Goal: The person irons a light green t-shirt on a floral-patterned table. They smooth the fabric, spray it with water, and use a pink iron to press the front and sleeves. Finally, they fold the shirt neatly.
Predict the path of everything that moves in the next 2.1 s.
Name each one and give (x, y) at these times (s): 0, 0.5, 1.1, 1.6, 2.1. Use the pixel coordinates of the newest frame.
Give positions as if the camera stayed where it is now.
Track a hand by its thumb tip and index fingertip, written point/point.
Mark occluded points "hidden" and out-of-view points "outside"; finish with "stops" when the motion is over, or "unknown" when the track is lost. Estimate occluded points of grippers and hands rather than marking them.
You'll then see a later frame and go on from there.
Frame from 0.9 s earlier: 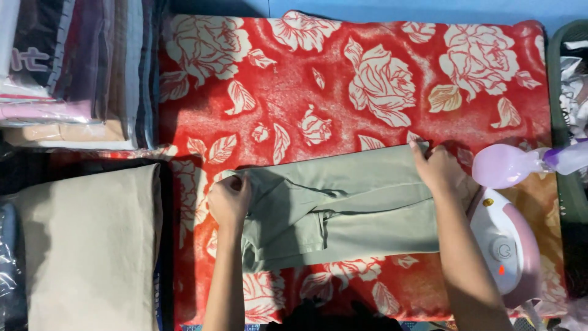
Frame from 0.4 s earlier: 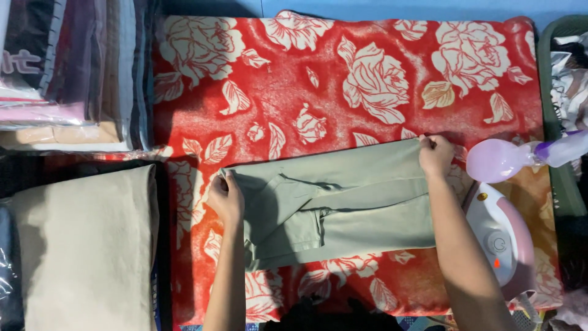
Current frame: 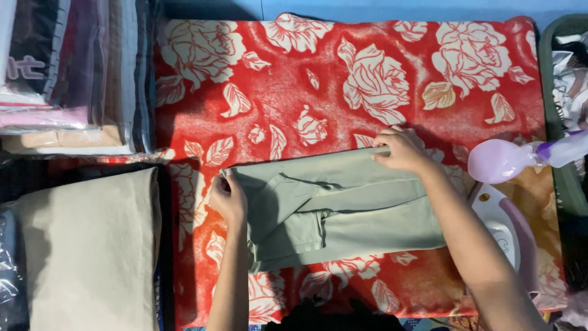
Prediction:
left hand: (227, 172)/(230, 181) (227, 168)/(224, 172) (240, 177)/(225, 178) (263, 222)/(256, 212) (242, 177)/(231, 161)
right hand: (376, 155)/(377, 145) (412, 141)/(411, 135) (369, 162)/(379, 146) (300, 204)/(300, 196) (307, 169)/(319, 153)

